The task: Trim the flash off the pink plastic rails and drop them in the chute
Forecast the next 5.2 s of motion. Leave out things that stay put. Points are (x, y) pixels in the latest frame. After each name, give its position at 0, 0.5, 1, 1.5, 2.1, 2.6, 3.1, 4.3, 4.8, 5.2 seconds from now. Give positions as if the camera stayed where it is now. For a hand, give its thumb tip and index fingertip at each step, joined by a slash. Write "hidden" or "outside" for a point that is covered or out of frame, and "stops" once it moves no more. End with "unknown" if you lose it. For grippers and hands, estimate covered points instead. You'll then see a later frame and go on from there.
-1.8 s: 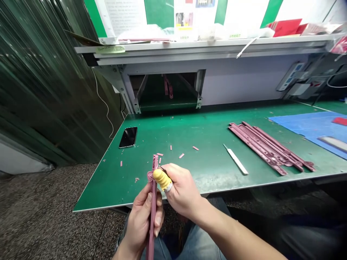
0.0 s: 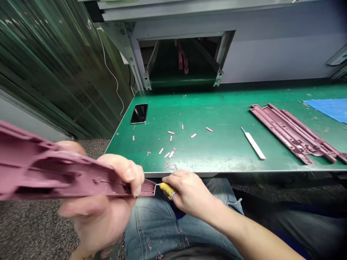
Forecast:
pink plastic rail: (81, 177) (108, 166) (120, 162) (123, 169) (103, 149) (116, 196) (149, 188) (154, 151) (151, 151) (154, 149)
red-handled trimming knife: (164, 186) (182, 175) (192, 174) (195, 173) (180, 181) (182, 170) (179, 167) (169, 175) (169, 192) (168, 186)
right hand: (173, 187)/(164, 185) (168, 175)/(168, 180) (169, 184)/(170, 182) (192, 164)/(183, 182) (175, 174)/(184, 180) (178, 168)/(180, 170) (179, 163)/(185, 171) (157, 206)/(173, 184) (164, 203)/(170, 193) (159, 200)/(173, 192)

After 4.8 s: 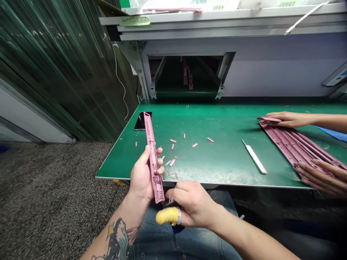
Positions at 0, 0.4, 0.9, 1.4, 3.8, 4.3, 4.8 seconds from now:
pink plastic rail: (153, 157) (156, 156) (152, 156) (162, 159) hidden hidden hidden
pink plastic rail: (190, 78) (190, 78) (190, 78) (190, 78) (186, 76) (200, 117) (194, 184)
red-handled trimming knife: (169, 201) (168, 194) (169, 244) (171, 195) hidden (238, 150) (209, 169)
left hand: (152, 146)/(157, 145) (154, 147)/(164, 140) (154, 148)/(156, 141) (171, 152)/(170, 142) unknown
right hand: (163, 212)/(170, 202) (158, 208)/(172, 201) (168, 237)/(159, 258) (173, 202)/(166, 191) (189, 85)/(191, 86) (223, 144)/(217, 154) (189, 172)/(184, 180)

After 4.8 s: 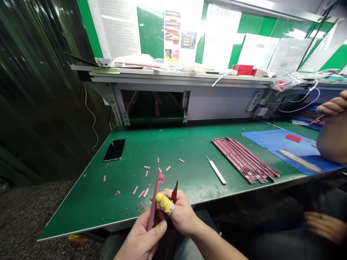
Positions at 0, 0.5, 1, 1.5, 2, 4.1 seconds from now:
pink plastic rail: (152, 215) (126, 226) (134, 231) (130, 228) (128, 226) (136, 241)
red-handled trimming knife: (175, 194) (167, 188) (160, 194) (167, 197) (170, 199) (155, 191)
left hand: (168, 218)/(170, 216) (139, 208)/(141, 202) (146, 217)/(147, 217) (139, 226)/(141, 205) (131, 223)/(138, 205) (141, 210)/(145, 202)
right hand: (156, 202)/(154, 211) (171, 188)/(165, 191) (157, 202)/(155, 195) (163, 199)/(161, 199) (168, 196)/(156, 193) (152, 197)/(158, 198)

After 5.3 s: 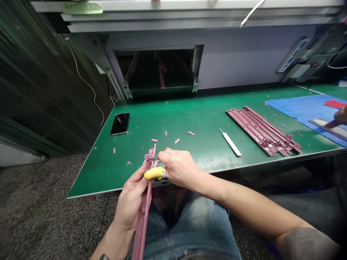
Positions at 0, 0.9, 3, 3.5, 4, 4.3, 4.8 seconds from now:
pink plastic rail: (144, 208) (130, 199) hidden hidden (102, 172) (100, 197) (95, 169)
red-handled trimming knife: (159, 160) (175, 216) (168, 198) (172, 190) (172, 190) (174, 176) (164, 188)
left hand: (150, 171)/(150, 161) (132, 156)/(132, 147) unknown
right hand: (152, 167)/(163, 165) (173, 209)/(173, 221) (165, 194)/(158, 197) (153, 198)/(157, 192) (147, 207)/(147, 202) (168, 185)/(161, 185) (158, 193)/(169, 189)

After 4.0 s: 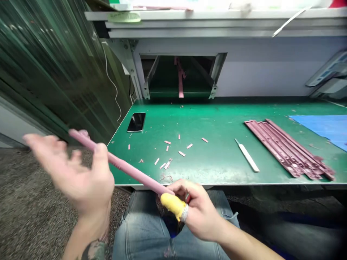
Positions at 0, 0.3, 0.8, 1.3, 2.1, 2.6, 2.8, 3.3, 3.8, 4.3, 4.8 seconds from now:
pink plastic rail: (124, 166) (121, 189) (122, 163) (103, 196) (145, 204) (128, 167) (125, 161) (133, 196) (138, 207) (172, 173) (274, 144)
red-handled trimming knife: (187, 195) (191, 181) (177, 191) (178, 194) (177, 184) (182, 192) (178, 194) (180, 186) (178, 193) (206, 207) (261, 122)
right hand: (162, 207)/(161, 203) (186, 190)/(177, 188) (171, 195)/(183, 193) (180, 189)/(185, 197) (177, 182)/(183, 189) (178, 198)/(184, 191) (175, 198)/(185, 195) (175, 206)/(176, 188) (181, 189)/(187, 194) (183, 214)/(179, 193) (247, 123)/(252, 122)

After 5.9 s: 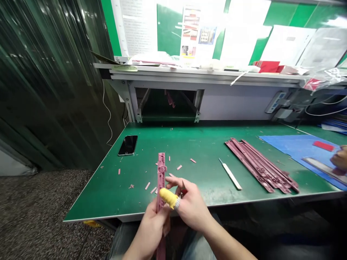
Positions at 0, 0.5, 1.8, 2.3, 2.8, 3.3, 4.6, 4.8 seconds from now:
pink plastic rail: (161, 206) (146, 217) (117, 215) (119, 219) (153, 226) (153, 232) (156, 219) (157, 222)
red-handled trimming knife: (183, 191) (187, 177) (173, 203) (177, 196) (169, 188) (165, 193) (171, 177) (183, 160)
left hand: (171, 198)/(168, 206) (145, 204)/(154, 196) (114, 223)/(120, 210) (115, 229)/(120, 215) (153, 207)/(157, 200) (153, 205)/(156, 197) (156, 190)/(158, 182) (153, 191)/(156, 183)
right hand: (164, 199)/(164, 189) (182, 181)/(177, 171) (170, 210)/(160, 197) (177, 199)/(163, 190) (164, 193)/(164, 187) (166, 196)/(169, 201) (172, 180)/(167, 173) (182, 167)/(177, 159)

